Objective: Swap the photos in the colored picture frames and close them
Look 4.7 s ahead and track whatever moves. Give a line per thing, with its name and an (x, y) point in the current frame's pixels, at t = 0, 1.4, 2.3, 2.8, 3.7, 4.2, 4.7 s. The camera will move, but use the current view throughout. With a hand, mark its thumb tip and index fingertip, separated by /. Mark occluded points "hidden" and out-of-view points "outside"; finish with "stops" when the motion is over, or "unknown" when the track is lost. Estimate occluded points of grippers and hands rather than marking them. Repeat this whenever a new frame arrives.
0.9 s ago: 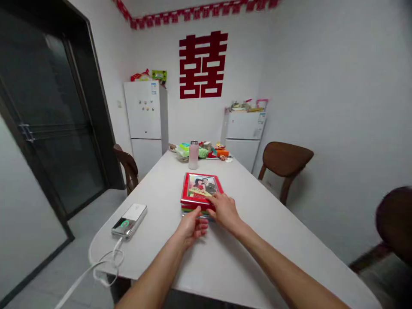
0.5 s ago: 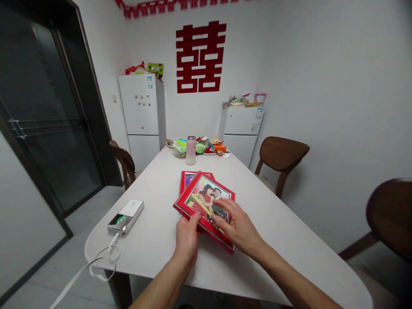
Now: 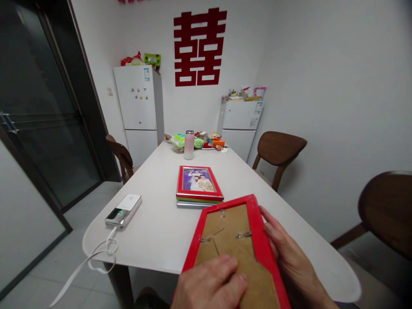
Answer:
red picture frame: (230, 262) (212, 238) (214, 237) (213, 236) (211, 235) (218, 239) (217, 234)
brown backing board with stand: (232, 262) (212, 237) (212, 237) (211, 235) (209, 235) (191, 228) (159, 230)
left hand: (243, 308)/(247, 281) (187, 233)/(186, 210) (186, 234)/(190, 210) (186, 234)/(189, 211) (191, 231)/(191, 210) (174, 212)/(174, 218) (148, 218)/(149, 214)
right hand: (264, 220)/(255, 205) (221, 222)/(216, 215) (204, 206)/(201, 207) (216, 258)/(208, 253) (217, 238)/(210, 224) (212, 226)/(208, 213) (236, 224)/(233, 209)

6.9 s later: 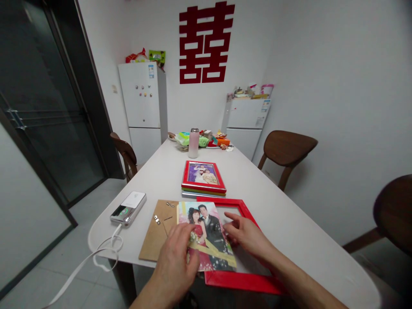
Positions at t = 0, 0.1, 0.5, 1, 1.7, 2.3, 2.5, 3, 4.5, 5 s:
brown backing board with stand: (164, 230) (164, 230) (164, 230) (164, 230) (164, 230) (170, 231) (168, 233) (225, 234) (234, 234) (233, 234)
photo of couple in red dress and dark suit: (203, 235) (204, 235) (208, 210) (239, 231) (234, 235) (234, 237) (234, 237) hidden hidden hidden
left hand: (192, 250)/(198, 227) (203, 264)/(209, 233) (202, 246)/(216, 216) (212, 230)/(203, 208) (224, 268)/(218, 232) (157, 271)/(158, 229) (154, 267)/(158, 229) (225, 280)/(212, 230) (241, 301)/(223, 242) (237, 300)/(224, 242)
right hand: (224, 223)/(223, 210) (218, 225)/(214, 214) (220, 201)/(210, 198) (249, 218)/(244, 203) (240, 215)/(240, 213) (184, 249)/(185, 227) (178, 261)/(173, 232) (253, 266)/(236, 240) (250, 274)/(233, 267) (252, 284)/(234, 272)

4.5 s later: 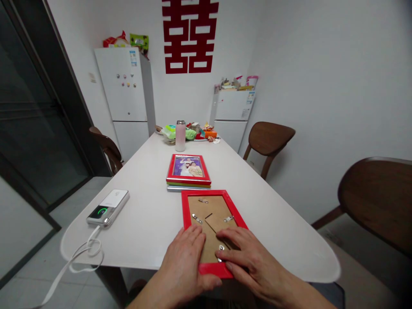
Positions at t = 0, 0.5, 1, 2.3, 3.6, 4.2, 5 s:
red picture frame: (214, 227) (214, 227) (214, 228) (220, 232) (259, 196) (255, 198) (255, 198)
red picture frame: (188, 168) (188, 168) (188, 168) (188, 168) (188, 168) (187, 168) (197, 208)
purple wedding photo with cream paper insert: (188, 167) (188, 167) (188, 167) (188, 167) (188, 167) (187, 166) (198, 207)
left hand: (221, 290)/(206, 235) (217, 290)/(206, 234) (215, 293)/(207, 233) (234, 298)/(227, 253) (246, 215)/(245, 203) (188, 187)/(187, 186) (184, 208)/(182, 197)
right hand: (230, 264)/(214, 258) (231, 273)/(214, 263) (201, 224)/(195, 223) (218, 197)/(217, 200) (272, 193)/(269, 190) (201, 187)/(198, 174) (211, 192)/(209, 180)

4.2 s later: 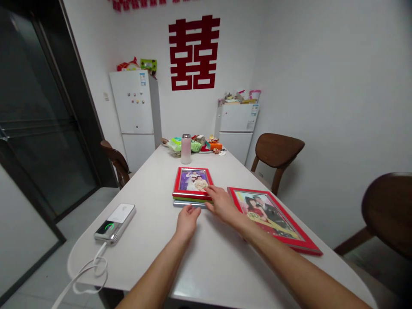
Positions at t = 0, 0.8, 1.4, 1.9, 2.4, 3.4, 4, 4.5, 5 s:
red picture frame: (194, 182) (204, 228) (209, 255) (207, 252) (208, 251) (209, 251) (214, 252) stops
brown backing board with stand: hidden hidden (206, 259) (205, 253) (205, 253) (203, 254) (209, 254) (210, 254) (183, 246)
purple wedding photo with cream paper insert: (194, 180) (206, 227) hidden hidden hidden hidden hidden hidden (216, 230)
left hand: (195, 202)/(194, 201) (191, 228)/(190, 215) (232, 301)/(240, 282) (237, 305)/(238, 283) outside/(211, 269) outside/(199, 272) outside/(202, 274) outside/(198, 257) (171, 239)/(167, 222)
right hand: (208, 202)/(205, 189) (219, 210)/(217, 196) (229, 241)/(220, 227) (229, 240)/(222, 233) (225, 233)/(219, 229) (188, 235)/(188, 240) (205, 220)/(203, 214) (225, 261)/(216, 239) (208, 250)/(204, 231)

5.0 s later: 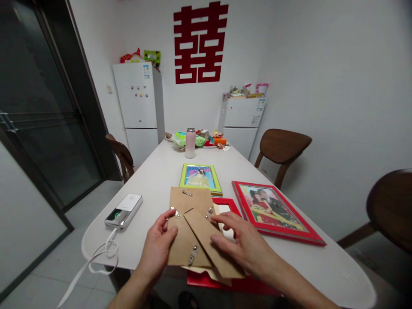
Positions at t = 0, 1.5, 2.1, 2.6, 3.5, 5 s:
brown backing board with stand: (196, 227) (164, 228) (162, 232) (155, 233) stops
purple wedding photo with cream paper insert: (223, 219) (218, 233) (220, 236) (223, 233) (182, 231) (203, 217)
left hand: (180, 225)/(175, 211) (151, 226)/(152, 214) (163, 235)/(162, 217) (222, 273)/(214, 239) (162, 241)/(156, 219) (194, 218)/(196, 205)
right hand: (216, 236)/(211, 219) (252, 255)/(242, 255) (250, 242)/(247, 231) (248, 235)/(247, 212) (246, 235)/(246, 219) (217, 213)/(210, 209)

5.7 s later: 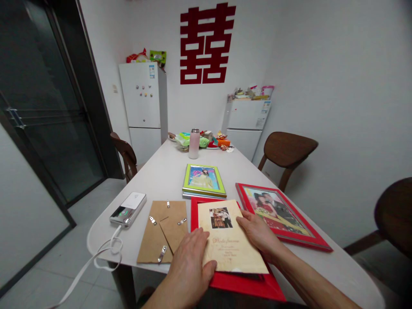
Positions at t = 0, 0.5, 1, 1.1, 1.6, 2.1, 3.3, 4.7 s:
red picture frame: (228, 241) (228, 241) (228, 241) (228, 241) (228, 241) (228, 241) (218, 235) (214, 237)
brown backing board with stand: (164, 231) (164, 231) (165, 231) (164, 231) (183, 218) (230, 239) (219, 233) (211, 233)
left hand: (212, 264)/(210, 233) (209, 269)/(210, 240) (149, 272)/(157, 236) (150, 270)/(157, 236) (176, 255)/(178, 222) (236, 285)/(226, 247) (221, 297)/(209, 242) (218, 299)/(210, 257)
right hand: (234, 219)/(225, 209) (232, 222)/(239, 223) (174, 263)/(176, 234) (173, 265)/(172, 235) (210, 250)/(201, 225) (260, 268)/(248, 246) (231, 233)/(232, 233) (200, 229)/(197, 233)

